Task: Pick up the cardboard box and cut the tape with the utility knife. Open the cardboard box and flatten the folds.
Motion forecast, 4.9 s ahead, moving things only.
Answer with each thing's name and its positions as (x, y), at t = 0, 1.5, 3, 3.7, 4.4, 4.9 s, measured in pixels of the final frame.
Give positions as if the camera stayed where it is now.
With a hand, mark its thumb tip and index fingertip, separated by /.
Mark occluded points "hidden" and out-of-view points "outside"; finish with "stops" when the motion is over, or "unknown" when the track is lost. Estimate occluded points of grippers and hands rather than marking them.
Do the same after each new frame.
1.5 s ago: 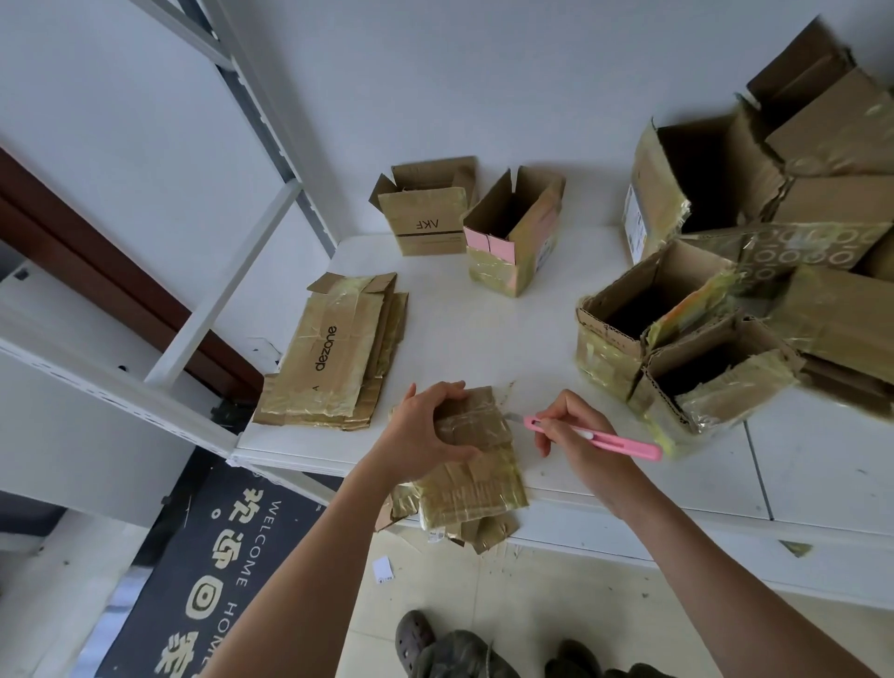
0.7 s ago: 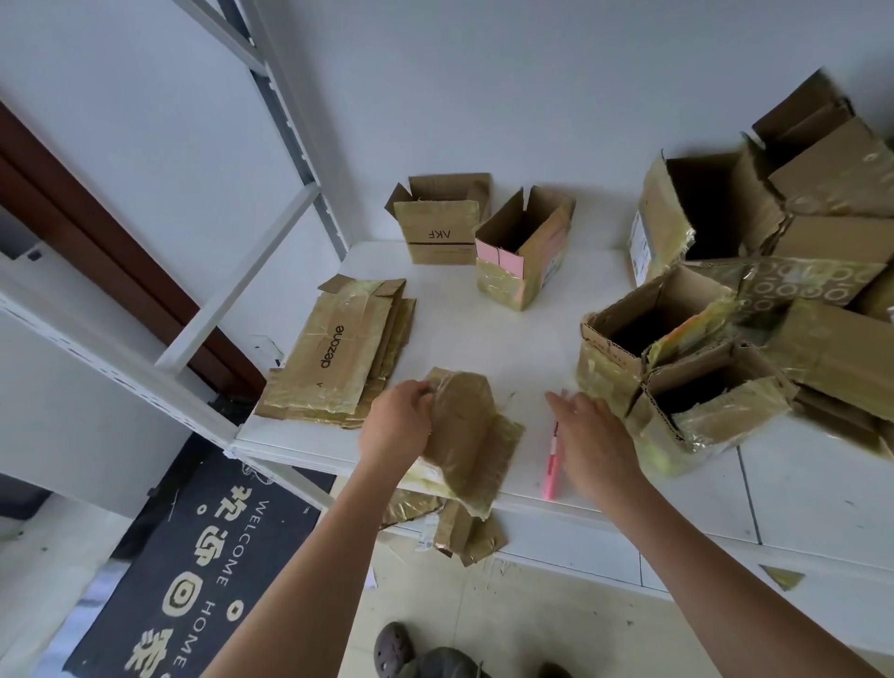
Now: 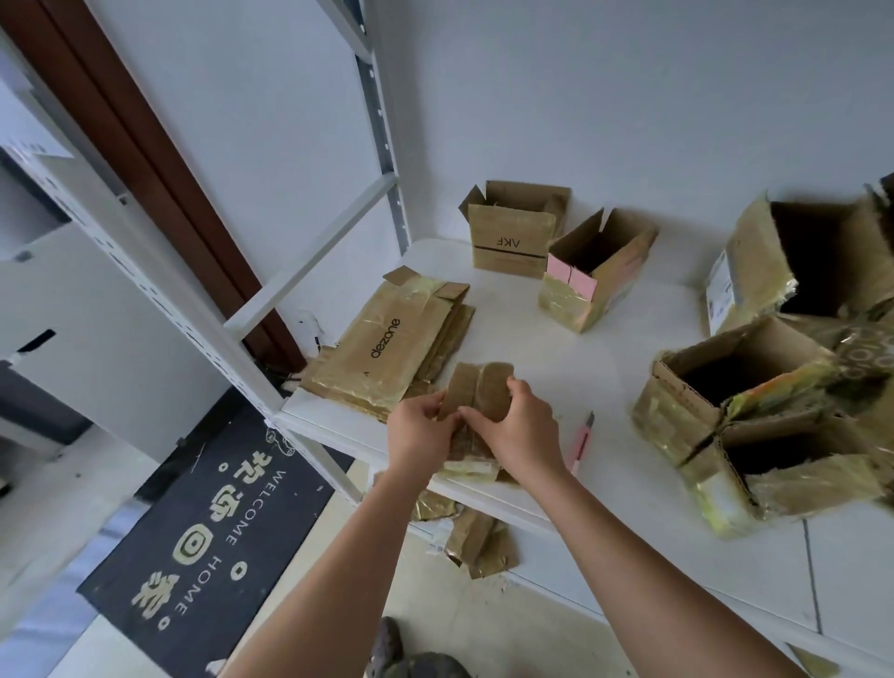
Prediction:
small taped brown cardboard box: (478, 414) (504, 406) (505, 408) (506, 428) stops
pink utility knife: (581, 443) (581, 443) (578, 483) (639, 423) (635, 454) (620, 440)
left hand: (458, 412)/(449, 389) (485, 401)/(475, 365) (516, 409)/(505, 358) (508, 432)/(510, 398) stops
right hand: (461, 406)/(511, 377) (504, 398)/(542, 351) (585, 472)/(577, 457) (591, 395)/(587, 406) (587, 430)/(591, 448) (577, 412)/(576, 427)

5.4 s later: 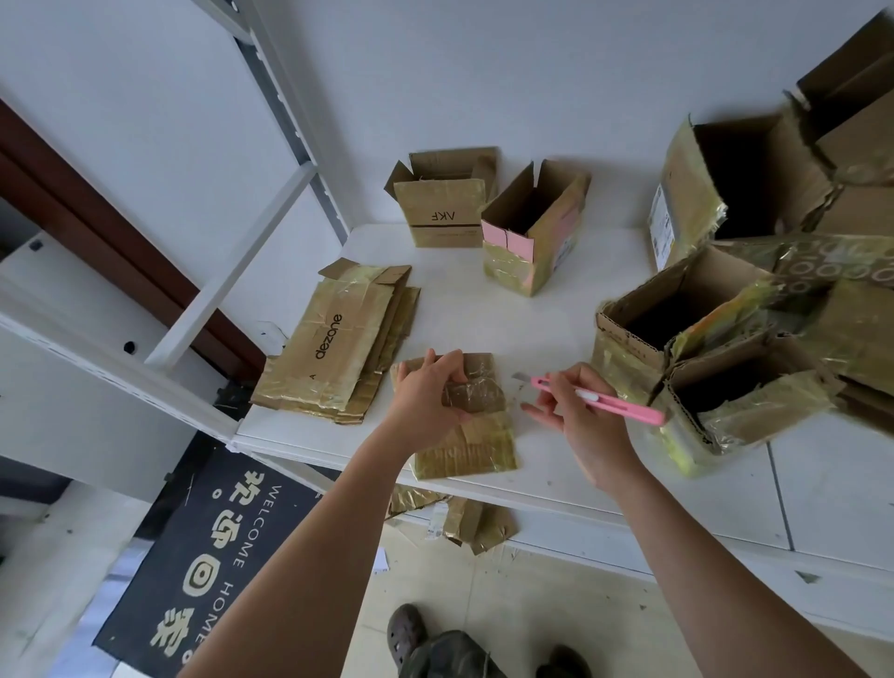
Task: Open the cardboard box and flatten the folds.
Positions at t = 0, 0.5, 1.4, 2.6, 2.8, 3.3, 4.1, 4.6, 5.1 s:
small taped brown cardboard box: (460, 412) (459, 413) (460, 409) (450, 413) (449, 412) (450, 413) (482, 431) (460, 436) (457, 434)
pink utility knife: (595, 398) (591, 403) (587, 410) (582, 407) (562, 391) (574, 403) (597, 452) (584, 434) (567, 429)
left hand: (459, 409)/(458, 374) (458, 408)/(458, 371) (498, 388)/(485, 373) (477, 406)/(461, 356) (478, 407)/(464, 350) (480, 403)/(465, 351) (463, 372)/(444, 351) (470, 396)/(465, 368) (470, 391)/(464, 366)
right hand: (546, 381)/(552, 397) (537, 386)/(546, 403) (535, 391)/(544, 410) (528, 389)/(534, 407) (522, 365)/(526, 384) (528, 387)/(531, 402) (567, 415)/(568, 428) (541, 399)/(544, 414) (530, 392)/(527, 409)

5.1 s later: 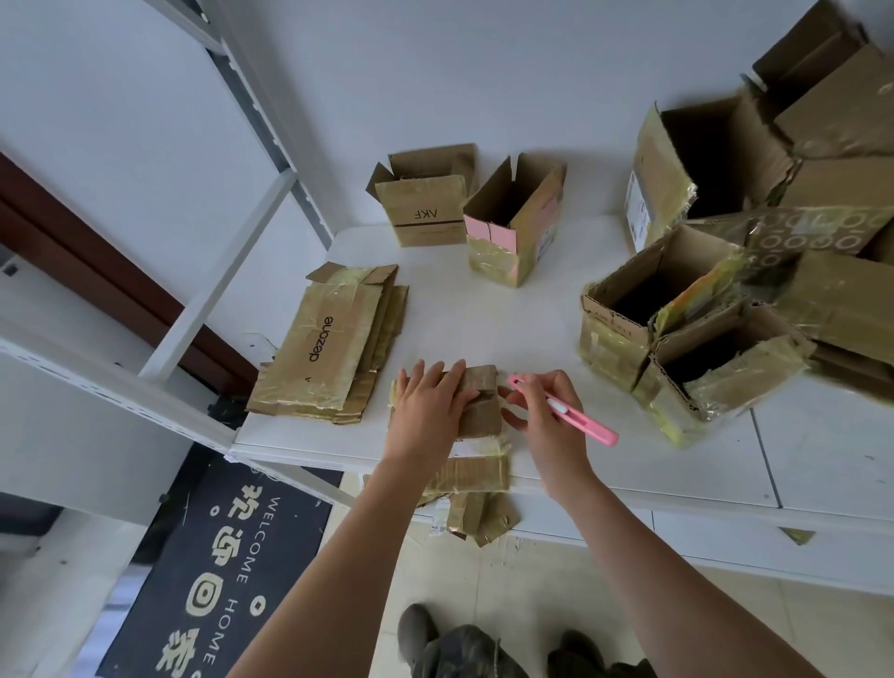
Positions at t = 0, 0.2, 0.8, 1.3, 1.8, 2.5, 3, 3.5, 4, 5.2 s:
pink utility knife: (562, 410) (562, 414) (560, 413) (554, 404) (576, 407) (574, 415) (570, 418) (574, 429) (575, 430) (565, 435)
left hand: (465, 381)/(458, 358) (463, 378)/(457, 359) (461, 377)/(458, 369) (458, 370)/(459, 373) (469, 391)/(464, 348) (486, 419)/(477, 385) (478, 424)/(472, 390) (473, 426)/(472, 393) (473, 424)/(471, 392) (439, 373)/(428, 359)
right hand: (523, 377)/(522, 393) (522, 384)/(525, 403) (522, 381)/(521, 398) (519, 374)/(518, 392) (531, 386)/(533, 402) (528, 391)/(530, 407) (526, 392)/(530, 411) (526, 400)/(531, 420) (529, 401)/(533, 420) (546, 408)/(537, 378)

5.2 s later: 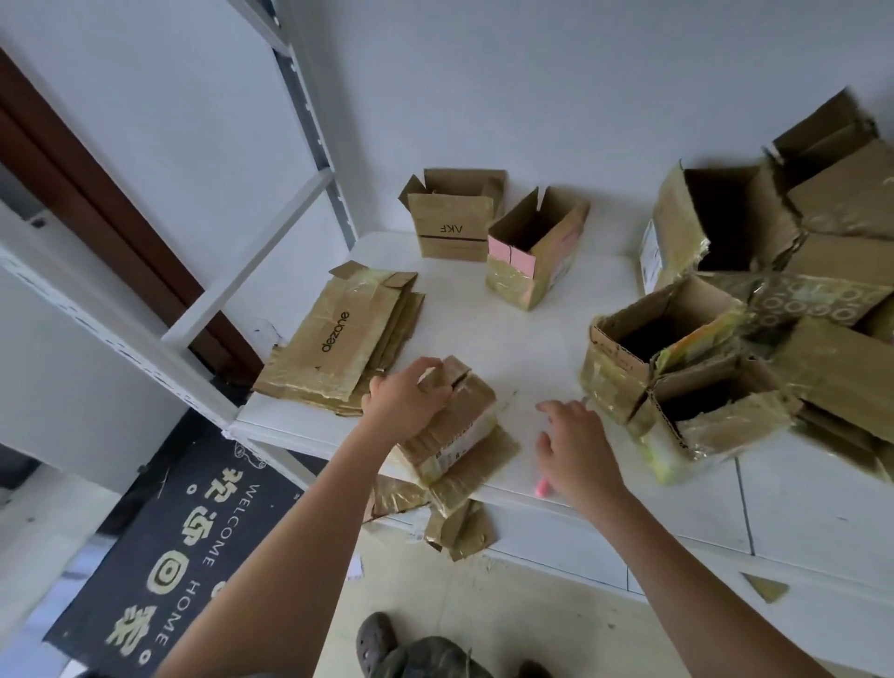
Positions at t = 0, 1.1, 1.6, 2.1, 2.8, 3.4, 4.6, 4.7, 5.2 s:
small taped brown cardboard box: (451, 426) (453, 412) (457, 413) (469, 412) (460, 407) (458, 388) (447, 416) (448, 427) (452, 429)
left hand: (446, 380)/(437, 365) (436, 417)/(427, 404) (433, 419)/(416, 403) (437, 412)/(419, 361) (417, 414)/(424, 423) (435, 385)/(413, 368) (392, 422)/(369, 378) (397, 446)/(403, 383) (429, 454)/(416, 408)
right hand: (543, 427)/(538, 399) (437, 399)/(484, 357) (454, 383)/(474, 362) (501, 406)/(495, 378) (481, 407)/(501, 355) (506, 358)/(516, 375) (481, 409)/(477, 364) (488, 413)/(466, 379) (467, 415)/(459, 362)

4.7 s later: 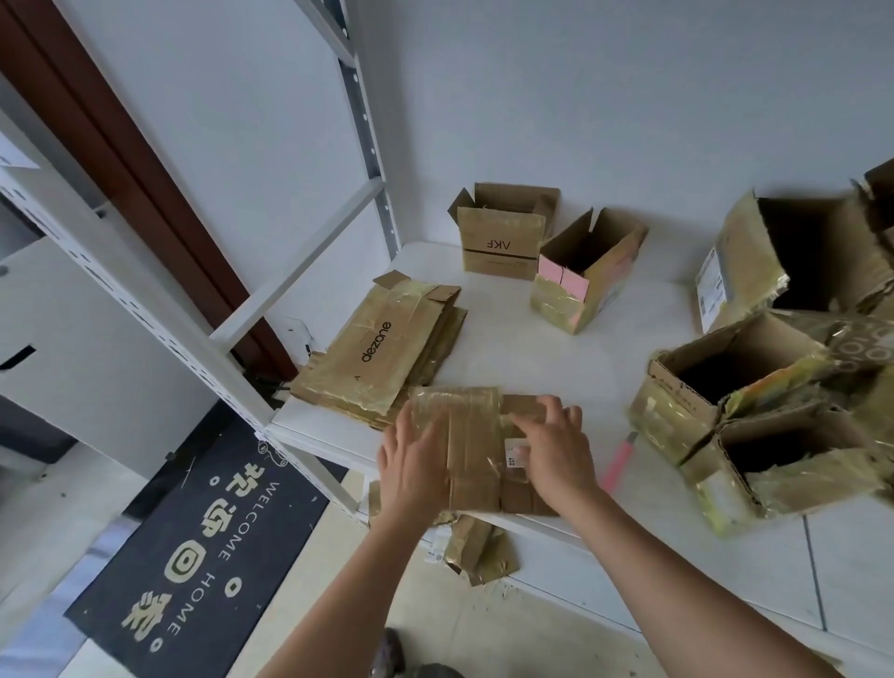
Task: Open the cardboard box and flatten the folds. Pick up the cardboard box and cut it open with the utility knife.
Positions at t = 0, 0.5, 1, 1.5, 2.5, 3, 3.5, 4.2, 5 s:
small taped brown cardboard box: (483, 450) (486, 452) (507, 435) (422, 307) (403, 344) stops
pink utility knife: (610, 477) (610, 477) (610, 477) (610, 477) (610, 477) (610, 477) (610, 477) (610, 496) (584, 400)
pink cardboard box with yellow tape: (587, 270) (587, 270) (587, 270) (587, 270) (587, 270) (577, 271) (532, 324) (531, 401) (536, 451)
left hand: (432, 466)/(442, 401) (464, 477)/(453, 427) (462, 430)/(456, 402) (376, 308)/(379, 287) (398, 305)/(399, 277) (455, 321)/(455, 291) (435, 271)/(431, 261) (504, 368)/(490, 347) (514, 392)/(503, 372)
right hand: (529, 440)/(508, 402) (505, 439)/(500, 383) (527, 418)/(548, 387) (455, 321)/(463, 327) (453, 328)/(453, 280) (570, 293)/(558, 289) (592, 342)/(600, 329) (621, 479)/(605, 457) (553, 376)/(556, 374)

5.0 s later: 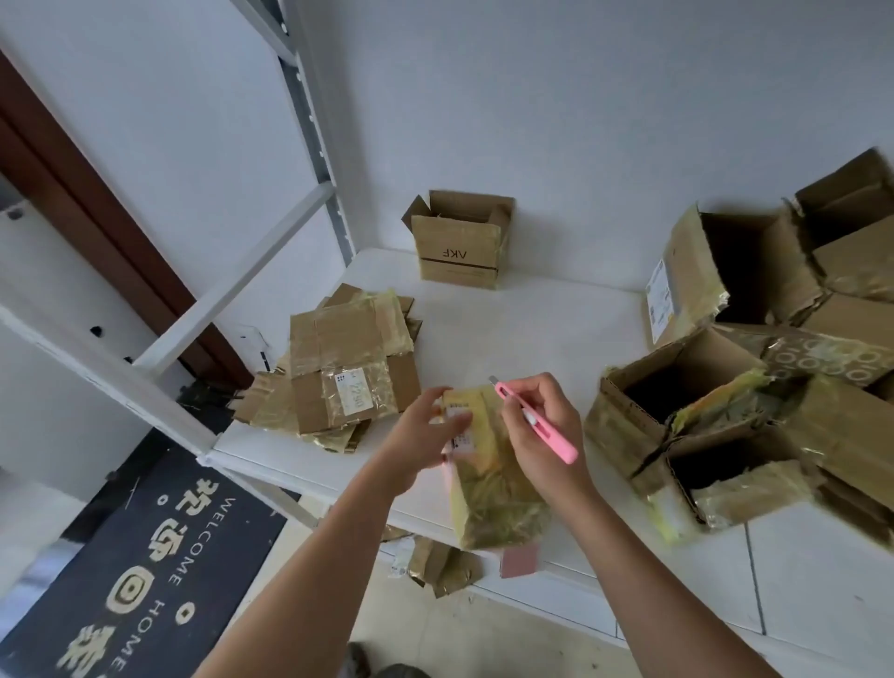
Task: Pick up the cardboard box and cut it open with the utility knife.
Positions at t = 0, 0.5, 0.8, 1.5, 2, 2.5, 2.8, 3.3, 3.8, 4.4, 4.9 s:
pink utility knife: (536, 424) (542, 474) (525, 474) (512, 483) (593, 657) (611, 589) (601, 534) (609, 498) (603, 481) (636, 529) (628, 520)
pink cardboard box with yellow tape: (493, 468) (497, 502) (497, 502) (500, 499) (493, 498) (470, 458) stops
left hand: (469, 412)/(458, 390) (463, 460)/(457, 433) (463, 457)/(454, 430) (467, 460)/(451, 432) (467, 460)/(454, 435) (438, 452)/(411, 447) (446, 469)/(412, 423) (525, 487)/(510, 425) (511, 486)/(507, 425) stops
right hand: (506, 397)/(509, 395) (512, 447)/(510, 451) (498, 448)/(501, 453) (490, 457)/(495, 458) (539, 607)/(554, 638) (586, 520)/(586, 523) (578, 484)/(581, 493) (570, 460)/(569, 459) (567, 451)/(568, 458) (593, 491)/(590, 504) (580, 484)/(583, 501)

